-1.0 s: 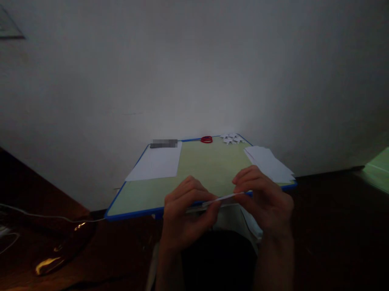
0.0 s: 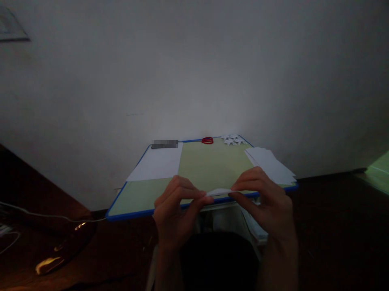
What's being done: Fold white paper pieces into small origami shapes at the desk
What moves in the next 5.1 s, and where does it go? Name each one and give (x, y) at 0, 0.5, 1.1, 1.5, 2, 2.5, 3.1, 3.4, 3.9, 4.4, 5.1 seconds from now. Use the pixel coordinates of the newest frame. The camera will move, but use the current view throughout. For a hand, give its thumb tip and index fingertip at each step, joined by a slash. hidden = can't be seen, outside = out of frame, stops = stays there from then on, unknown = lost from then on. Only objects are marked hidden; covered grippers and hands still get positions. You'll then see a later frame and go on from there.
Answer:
folded white origami paper: (219, 193) (233, 205) (238, 201) (238, 204) (239, 206) (239, 209) (224, 205) (226, 210) (226, 205) stops
left hand: (212, 196)/(206, 201) (225, 208)/(221, 195) (223, 201)/(229, 201) (225, 203)/(229, 203) (230, 209)/(230, 206) (227, 212)/(232, 210) (228, 214)/(222, 205) (218, 220)/(217, 205) (209, 209)/(208, 209) (220, 207)/(217, 203) (222, 210)/(222, 202)
right hand: (231, 193)/(232, 192) (241, 199)/(244, 195) (228, 207)/(231, 192) (229, 208)/(229, 204) (231, 212)/(232, 205) (232, 215)/(231, 206) (240, 213)/(244, 208) (248, 217)/(251, 215) (240, 218)/(246, 210) (231, 214)/(240, 194) (225, 203)/(231, 201)

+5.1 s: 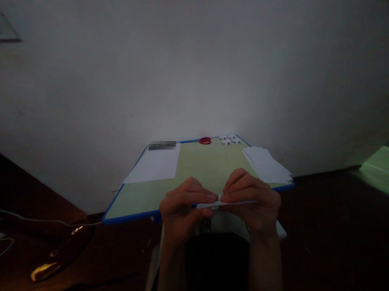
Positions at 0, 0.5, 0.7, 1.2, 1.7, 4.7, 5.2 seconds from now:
folded white origami paper: (219, 204) (205, 191) (199, 188) (180, 220) (177, 190) hidden hidden
left hand: (215, 212)/(215, 203) (196, 188)/(194, 191) (182, 180)/(188, 185) (152, 177)/(165, 199) (157, 183)/(167, 190) unknown
right hand: (218, 204)/(223, 202) (211, 194)/(207, 188) (203, 191)/(198, 185) (197, 198)/(171, 202) (183, 186)/(172, 167) unknown

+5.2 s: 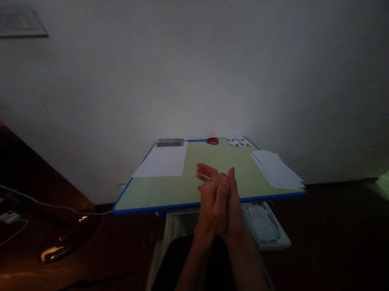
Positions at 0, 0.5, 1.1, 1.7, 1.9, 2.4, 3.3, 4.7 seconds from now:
folded white origami paper: hidden hidden (212, 192) (200, 198) (203, 203) (212, 175) (208, 169) (217, 170)
left hand: (224, 177)/(231, 191) (221, 179)/(220, 199) (200, 170)/(207, 159) (182, 167)/(204, 158) (188, 167)/(212, 159) (209, 173)/(208, 174) (212, 174)/(211, 178) (202, 168)/(204, 166)
right hand: (228, 167)/(199, 167) (238, 170)/(201, 162) (245, 170)/(238, 155) (206, 188)/(203, 174) (209, 184)/(205, 182) (225, 170)/(224, 173) (224, 169)/(220, 170) (231, 167)/(220, 161)

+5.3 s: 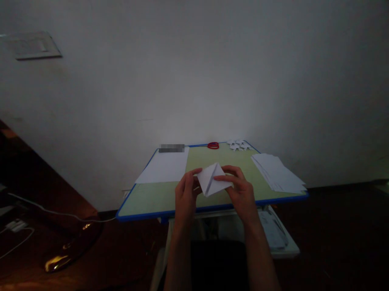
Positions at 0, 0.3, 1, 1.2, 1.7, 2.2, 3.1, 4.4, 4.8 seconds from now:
folded white origami paper: (212, 179) (208, 175) (208, 178) (207, 177) (201, 174) (202, 176) (211, 177) (216, 182) (217, 180)
left hand: (193, 172)/(201, 172) (209, 181)/(193, 165) (213, 182)/(203, 179) (211, 181)/(202, 178) (209, 179)/(195, 177) (212, 181)/(192, 175) (210, 179)/(206, 172) (212, 189)/(212, 188) (212, 180)/(210, 180)
right hand: (221, 182)/(215, 178) (217, 189)/(212, 175) (219, 179)/(220, 169) (220, 179)/(220, 170) (215, 185)/(217, 181) (217, 179)/(221, 179) (218, 177)/(215, 175) (220, 187)/(219, 180) (217, 182)/(214, 170)

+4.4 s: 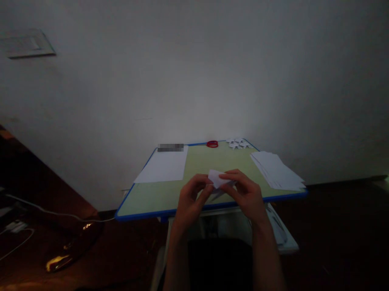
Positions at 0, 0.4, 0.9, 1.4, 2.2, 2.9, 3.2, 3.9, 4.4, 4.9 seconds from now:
folded white origami paper: (217, 180) (218, 178) (218, 178) (218, 179) (218, 186) (218, 189) (220, 187) (220, 187) (221, 190) (222, 190)
left hand: (213, 188)/(213, 186) (213, 178)/(210, 179) (213, 178)/(210, 177) (214, 179)/(213, 178) (215, 177)/(214, 180) (217, 179)/(216, 180) (219, 180)/(218, 180) (223, 183)/(220, 187) (224, 186)/(219, 191) (222, 185)/(217, 192)
right hand: (221, 186)/(219, 178) (218, 181)/(215, 169) (217, 179)/(217, 174) (218, 178)/(215, 172) (218, 179)/(217, 181) (220, 178)/(219, 182) (223, 177)/(221, 181) (227, 178)/(226, 182) (225, 179)/(225, 185) (225, 178)/(224, 184)

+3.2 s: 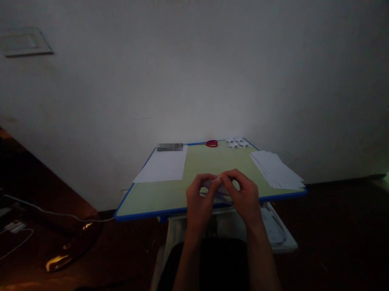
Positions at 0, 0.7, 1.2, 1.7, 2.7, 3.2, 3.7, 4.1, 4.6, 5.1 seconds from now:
left hand: (218, 180)/(216, 180) (222, 184)/(219, 187) (223, 186)/(217, 191) (220, 185)/(216, 192) (222, 189)/(221, 190) (222, 188)/(220, 188) (218, 183)/(219, 185) (209, 178)/(208, 170) (208, 178)/(208, 171) (211, 180)/(211, 173)
right hand: (222, 177)/(220, 181) (226, 178)/(225, 182) (224, 179)/(223, 185) (223, 178)/(223, 185) (222, 176)/(221, 180) (221, 176)/(220, 181) (219, 178)/(219, 182) (225, 181)/(219, 176) (227, 193)/(221, 183) (227, 194)/(222, 184)

